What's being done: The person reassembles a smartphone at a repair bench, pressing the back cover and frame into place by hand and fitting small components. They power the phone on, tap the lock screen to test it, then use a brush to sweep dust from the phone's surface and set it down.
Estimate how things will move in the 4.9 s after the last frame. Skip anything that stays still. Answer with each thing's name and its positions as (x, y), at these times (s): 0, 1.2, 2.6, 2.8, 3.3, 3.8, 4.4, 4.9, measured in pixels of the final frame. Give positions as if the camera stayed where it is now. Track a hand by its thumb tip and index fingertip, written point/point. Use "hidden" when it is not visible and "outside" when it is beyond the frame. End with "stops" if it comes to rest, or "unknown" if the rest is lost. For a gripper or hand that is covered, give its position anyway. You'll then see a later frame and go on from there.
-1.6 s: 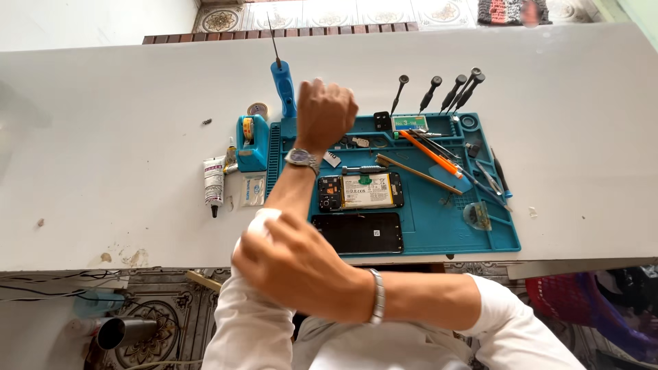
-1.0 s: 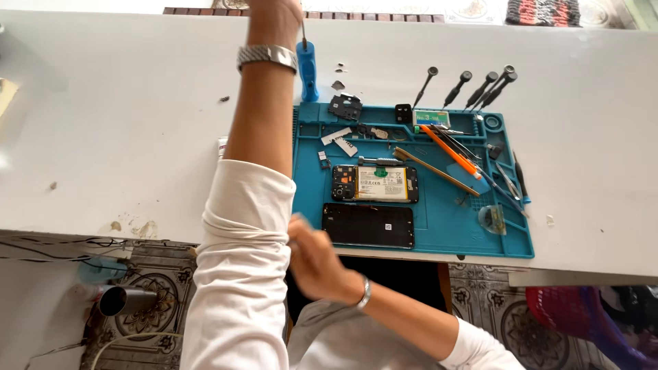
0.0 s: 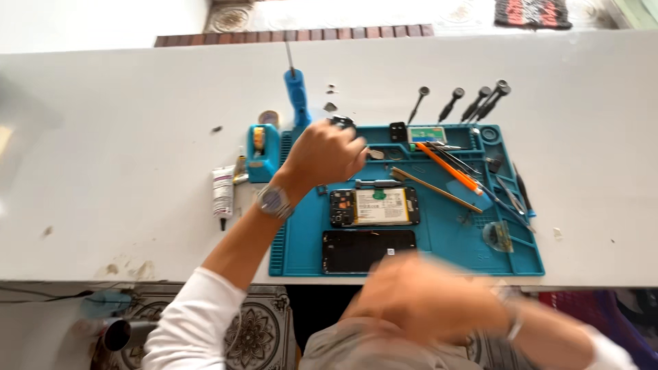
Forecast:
smartphone body with screen and battery: (374, 206) (374, 206) (381, 198) (383, 187) (391, 163) (389, 165) stops
phone back cover, blue with black inside: (368, 251) (368, 251) (368, 251) (368, 251) (361, 201) (368, 188) (369, 186) (378, 180)
short silver precision screwdriver: (378, 184) (407, 146) (392, 158) stops
left hand: (365, 144)/(346, 152) (362, 189)/(341, 169) (373, 198)/(353, 171) (373, 165)/(350, 151) (366, 142)/(359, 129) (344, 141)/(322, 165) (349, 226)/(326, 185) (344, 207)/(326, 177)
right hand: (372, 324)/(360, 317) (405, 150)/(406, 145) (388, 198)/(392, 180) (393, 181)/(400, 173) (403, 156)/(414, 148) (401, 160)/(409, 151) stops

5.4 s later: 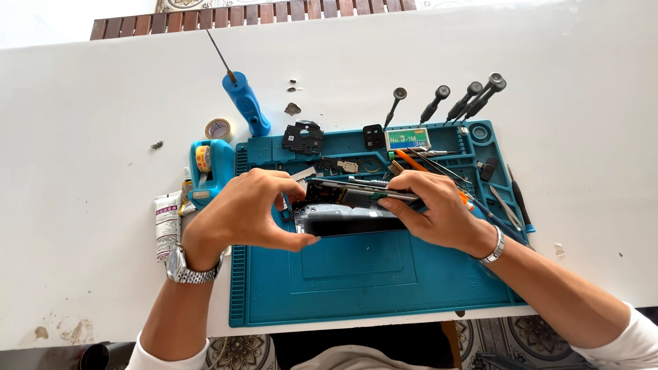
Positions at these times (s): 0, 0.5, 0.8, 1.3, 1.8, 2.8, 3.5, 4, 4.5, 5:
smartphone body with screen and battery: (360, 194) (355, 206) (353, 207) (356, 222) (354, 223) (367, 199) (349, 167) (347, 190) (339, 169) (331, 152)
phone back cover, blue with black inside: (351, 220) (355, 226) (353, 226) (356, 236) (354, 234) (369, 205) (354, 202) (344, 200) hidden hidden
left hand: (310, 245)/(300, 200) (311, 248)/(308, 209) (313, 248)/(309, 211) (313, 252)/(304, 221) (315, 247)/(305, 220) (328, 180)/(352, 198) (345, 211)/(352, 178) (334, 197)/(335, 173) (318, 177)/(322, 164) (314, 172)/(321, 153)
right hand: (382, 206)/(389, 195) (378, 215)/(381, 202) (376, 218)/(384, 206) (378, 237)/(377, 222) (377, 238)/(369, 219) (393, 194)/(379, 184) (386, 192)/(368, 163) (389, 183)/(358, 182) (396, 176)/(377, 179) (392, 190)/(385, 215)

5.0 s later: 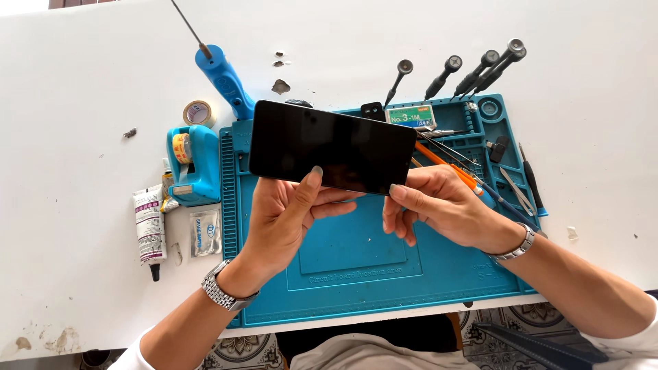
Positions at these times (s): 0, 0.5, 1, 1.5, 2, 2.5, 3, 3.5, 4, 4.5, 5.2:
smartphone body with screen and battery: (332, 147) (356, 150) (350, 150) (350, 232) (349, 210) (360, 219) (364, 212) stops
phone back cover, blue with black inside: hidden hidden hidden hidden (353, 205) (363, 208) (369, 200) (371, 200) (370, 190) stops
left hand: (314, 173)/(321, 148) (311, 188)/(318, 173) (334, 187)/(324, 170) (332, 205)/(371, 203) (355, 203)/(352, 187) (331, 193)/(338, 179) (335, 196)/(341, 183) (338, 196)/(350, 187) (321, 171)/(338, 174) (317, 167)/(340, 170) (318, 167)/(338, 169)
right hand: (402, 189)/(393, 215) (434, 170)/(420, 179) (418, 159)/(408, 177) (415, 187)/(423, 220) (370, 240)/(387, 241) (379, 239)/(412, 244) (382, 224)/(372, 211) (390, 214)/(377, 199) (394, 204)/(394, 187) stops

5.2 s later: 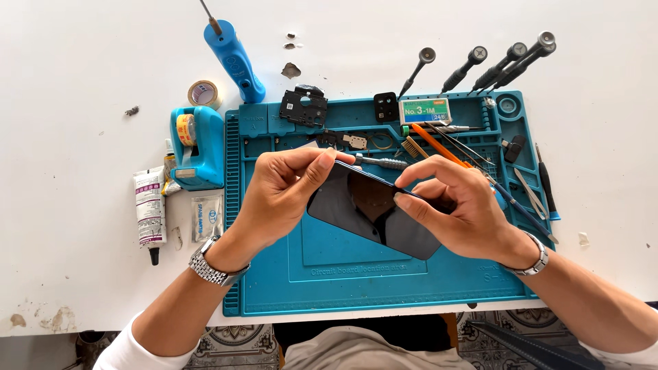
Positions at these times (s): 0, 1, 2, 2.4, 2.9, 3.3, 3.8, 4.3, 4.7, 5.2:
smartphone body with screen and battery: (376, 210) (375, 208) (373, 179) (376, 205) (388, 211) (394, 206) (373, 165) (385, 132) (389, 148) (384, 199)
phone back cover, blue with black inside: (379, 183) (377, 192) (374, 170) (377, 193) (386, 205) (394, 187) (392, 175) (390, 162) (389, 150) (384, 196)
left hand: (329, 160)/(348, 163) (340, 180)/(350, 177) (321, 167)/(331, 156) (351, 205)/(358, 184) (366, 211)/(380, 197) (345, 185)/(361, 184) (311, 141)/(331, 145) (332, 167)/(347, 161) (327, 172)/(335, 152) (356, 221)/(363, 204)
right hand: (402, 202)/(403, 187) (400, 210)/(387, 193) (420, 185)/(407, 170) (413, 197)/(402, 186) (402, 216)/(386, 201) (416, 192)/(404, 186) (436, 161)/(416, 170) (455, 138)/(439, 154) (453, 152)/(435, 145) (420, 223)/(409, 196)

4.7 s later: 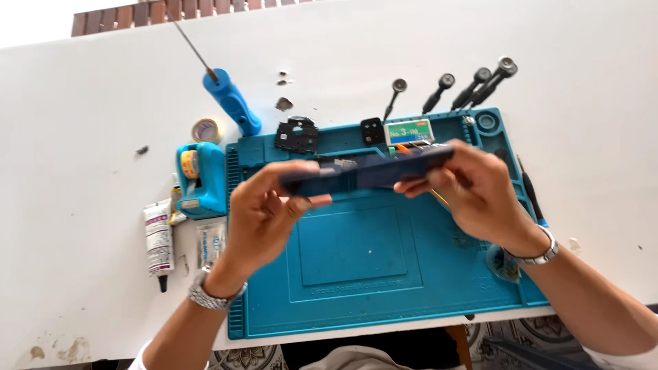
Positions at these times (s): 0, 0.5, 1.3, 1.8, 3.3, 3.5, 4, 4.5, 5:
smartphone body with screen and battery: (367, 173) (365, 220) (363, 226) (381, 187) (363, 199) (361, 204) (352, 212) (362, 228) (358, 229)
phone back cover, blue with black inside: (367, 175) (365, 217) (363, 224) (383, 165) hidden (357, 219) (352, 215) (362, 236) (356, 239)
left hand: (312, 198)/(318, 180) (340, 242)/(344, 225) (347, 245)/(347, 226) (318, 192)/(337, 188) (288, 184)/(322, 173) (299, 201)/(298, 143) (309, 203)/(308, 193) (357, 245)/(358, 229) (359, 253)/(353, 227)
right hand: (426, 172)/(411, 167) (401, 240)/(388, 215) (397, 242)/(384, 223) (427, 168)/(408, 158) (397, 208)/(382, 168) (403, 194)/(372, 177) (388, 233)/(368, 199) (380, 245)/(368, 226) (381, 249)/(376, 229)

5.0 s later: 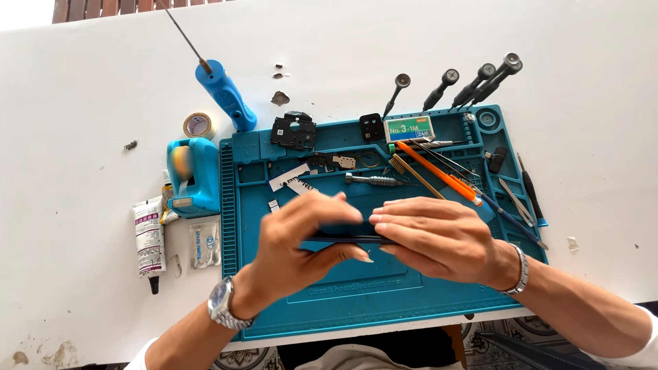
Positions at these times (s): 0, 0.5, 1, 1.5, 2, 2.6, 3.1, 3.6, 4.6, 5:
smartphone body with screen and battery: (362, 229) (363, 247) (355, 224) (359, 222) (359, 234) (364, 248) (370, 255) (381, 257) (382, 241) (373, 231)
phone back cover, blue with black inside: (360, 239) (363, 264) (355, 239) (359, 241) (359, 251) (361, 262) (377, 294) (379, 279) (383, 250) (373, 231)
left hand: (363, 254)/(357, 227) (368, 278)/(351, 259) (338, 254)/(319, 235) (341, 263)/(320, 241) (346, 250)/(343, 252) (359, 287)/(349, 250) (374, 298)/(373, 276) (380, 315)/(376, 293) (344, 241)/(347, 237) (339, 242)/(315, 192)
right hand: (386, 250)/(381, 229) (384, 269)/(378, 245) (403, 250)/(395, 216) (402, 249)/(397, 218) (379, 255)/(373, 234) (384, 262)/(376, 239) (380, 301)/(371, 259) (387, 307)/(401, 282) (390, 258)/(398, 239) (386, 209)/(370, 223)

